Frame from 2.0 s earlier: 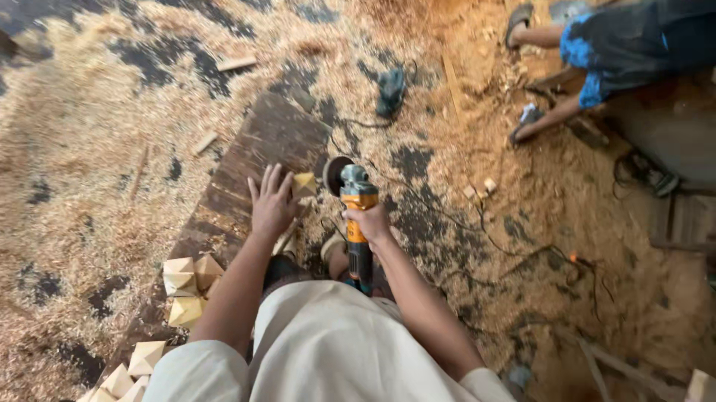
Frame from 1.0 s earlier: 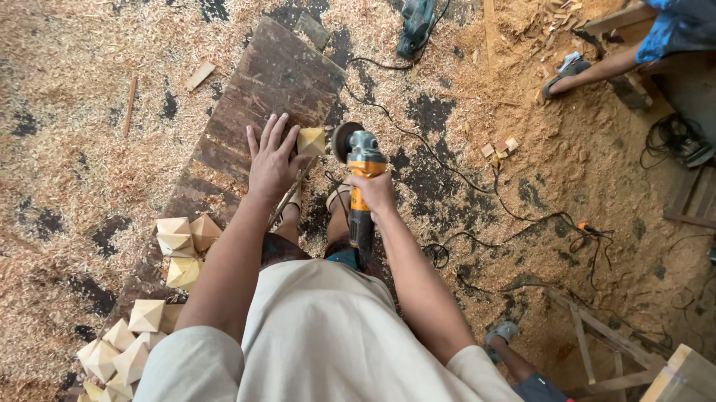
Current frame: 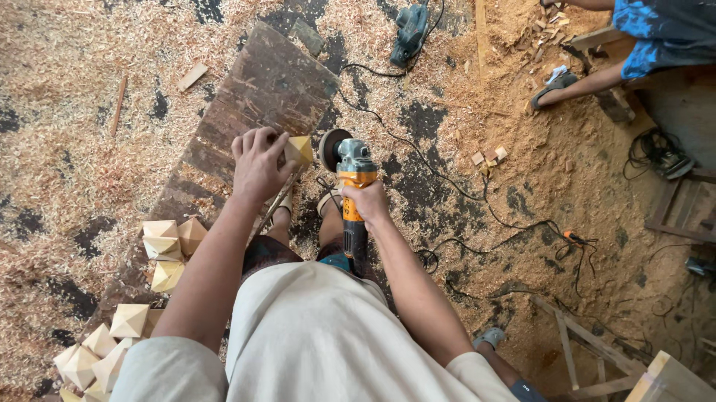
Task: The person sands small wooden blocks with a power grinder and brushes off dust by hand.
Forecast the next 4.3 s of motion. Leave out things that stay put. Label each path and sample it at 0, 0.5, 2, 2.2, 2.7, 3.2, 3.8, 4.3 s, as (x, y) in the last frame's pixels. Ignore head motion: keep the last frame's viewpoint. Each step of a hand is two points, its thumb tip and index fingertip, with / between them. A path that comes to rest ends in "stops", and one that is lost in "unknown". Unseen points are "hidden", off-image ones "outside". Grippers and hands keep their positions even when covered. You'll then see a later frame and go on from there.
orange angle grinder: (356, 183) (345, 183) (365, 183) (365, 183) (348, 184) (341, 184) (338, 182) (361, 182)
right hand: (342, 192)/(344, 184) (330, 193)/(332, 183) (351, 191)/(354, 184) (350, 191)/(353, 183) (332, 192)/(334, 184) (326, 193)/(330, 186) (325, 192)/(327, 185) (346, 190)/(352, 181)

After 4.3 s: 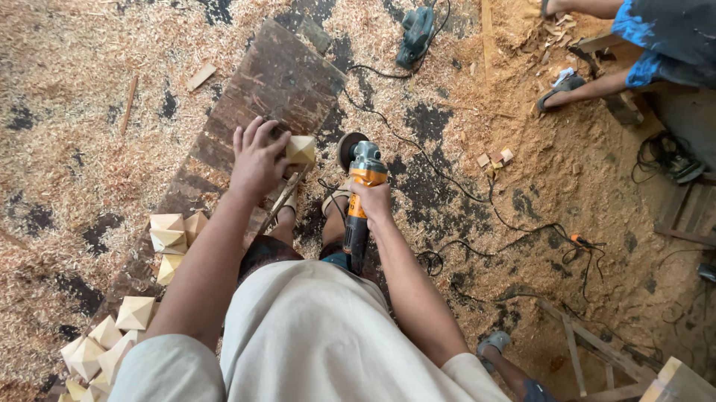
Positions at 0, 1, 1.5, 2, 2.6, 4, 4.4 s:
orange angle grinder: (365, 182) (356, 186) (342, 189) (349, 187) (364, 182) (370, 177) (385, 161)
pyramid-shaped wooden block: (301, 150) (296, 155) (297, 155) (299, 154) (289, 149) (295, 151) (288, 161)
left hand: (285, 162)/(284, 131) (295, 177)/(284, 142) (295, 175)/(288, 142) (295, 173)/(285, 140) (284, 164)/(273, 125) (296, 174)/(278, 145) (279, 193)/(282, 167)
right hand: (349, 189)/(355, 181) (341, 196)/(343, 187) (329, 199)/(333, 191) (333, 197)/(337, 187) (351, 192)/(354, 185) (355, 190)/(359, 183) (370, 171)/(372, 160)

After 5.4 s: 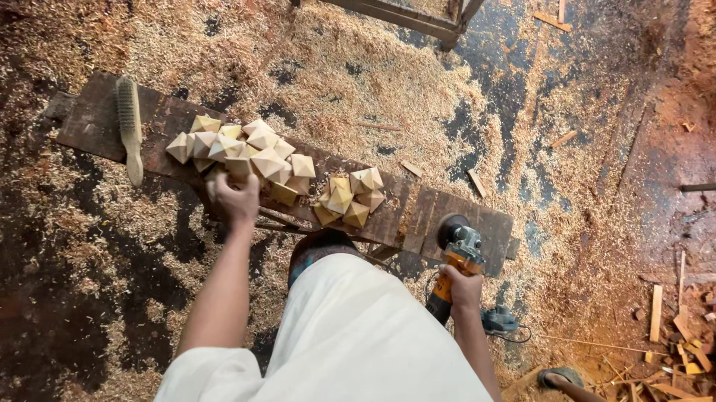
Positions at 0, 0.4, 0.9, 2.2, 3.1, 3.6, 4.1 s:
orange angle grinder: (459, 264) (457, 271) (463, 298) (450, 325) (432, 323) stops
pyramid-shaped wooden block: (263, 183) (250, 191) hidden hidden hidden hidden hidden
pyramid-shaped wooden block: (180, 146) (169, 142) (215, 156) (471, 276) (476, 281) stops
left hand: (251, 178)/(239, 182) (183, 145)/(163, 159) (219, 150)/(206, 140) (450, 271)/(467, 265) (453, 276)/(467, 269) stops
right hand: (444, 267)/(448, 262) (443, 274)/(446, 269) (449, 297)/(456, 291) (452, 319)/(445, 313) (439, 320)/(425, 309) stops

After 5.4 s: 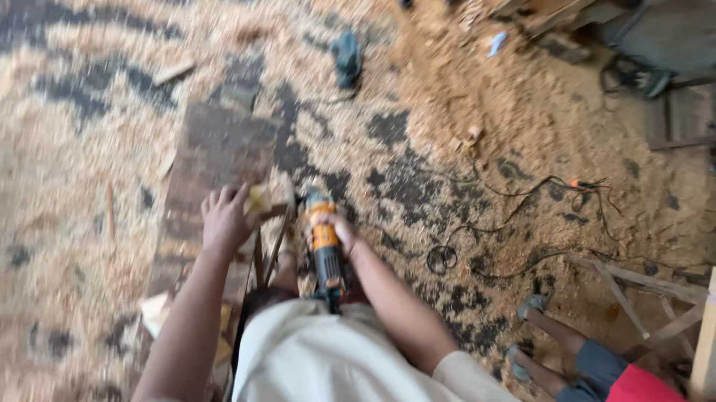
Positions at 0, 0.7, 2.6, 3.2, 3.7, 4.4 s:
orange angle grinder: (322, 227) (316, 231) (326, 243) (320, 241) (320, 246) (335, 238)
pyramid-shaped wooden block: (258, 201) (262, 207) hidden (270, 216) (271, 217) (255, 221)
right hand: (320, 221)/(308, 219) (314, 225)/(305, 236) (324, 236)/(312, 241) (315, 235)/(305, 239) (316, 237)/(307, 243) (332, 233)/(321, 232)

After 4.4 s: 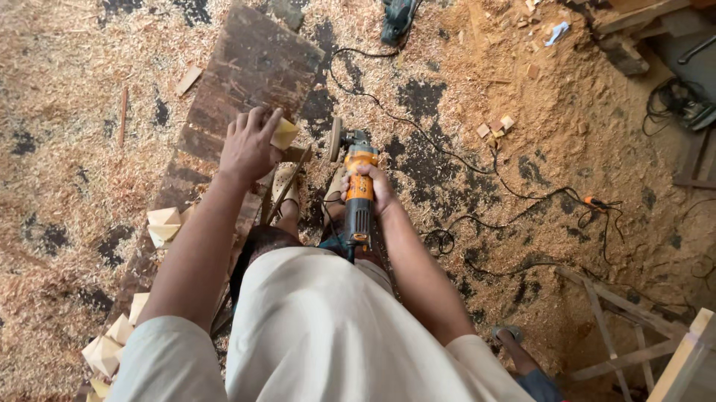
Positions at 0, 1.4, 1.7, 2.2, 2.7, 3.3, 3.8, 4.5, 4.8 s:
orange angle grinder: (359, 176) (337, 170) (339, 170) (345, 154) (344, 156) (340, 157) (364, 154) (337, 155) (338, 158)
pyramid-shaped wooden block: (283, 134) (297, 125) (294, 126) stops
left hand: (278, 149)/(276, 108) (288, 136)/(287, 106) (287, 138)/(282, 106) (290, 141)/(281, 107) (289, 142)/(280, 108) (290, 142)/(281, 109) (294, 141)/(274, 105) (284, 143)/(278, 110) (286, 143)/(279, 111)
right hand: (359, 170)/(345, 167) (336, 162)/(323, 164) (336, 162)/(326, 164) (330, 163)/(333, 153) (330, 164)/(332, 155) (327, 166)/(331, 155) (349, 163)/(354, 157) (324, 165)/(329, 152) (325, 167)/(330, 157)

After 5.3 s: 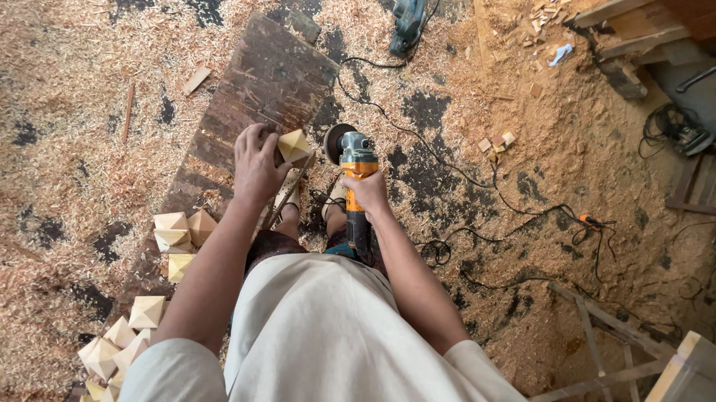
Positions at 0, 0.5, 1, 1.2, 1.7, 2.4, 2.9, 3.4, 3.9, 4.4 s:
orange angle grinder: (358, 176) (363, 176) (337, 178) (334, 180) (353, 176) (361, 172) (351, 175) (333, 174) (351, 172) (355, 169)
left hand: (289, 168)/(273, 137) (284, 159)/(291, 129) (286, 168)/(278, 136) (287, 170)/(279, 138) (287, 169)/(279, 137) (293, 170)/(269, 141) (285, 161)/(276, 125) stops
right hand: (342, 185)/(348, 177) (347, 186)/(353, 178) (325, 188)/(328, 178) (322, 190)/(329, 176) (338, 186)/(343, 178) (344, 181)/(350, 173) (338, 184)/(341, 175) (320, 183)/(328, 170) (334, 181)/(340, 172) (339, 176)/(346, 165)

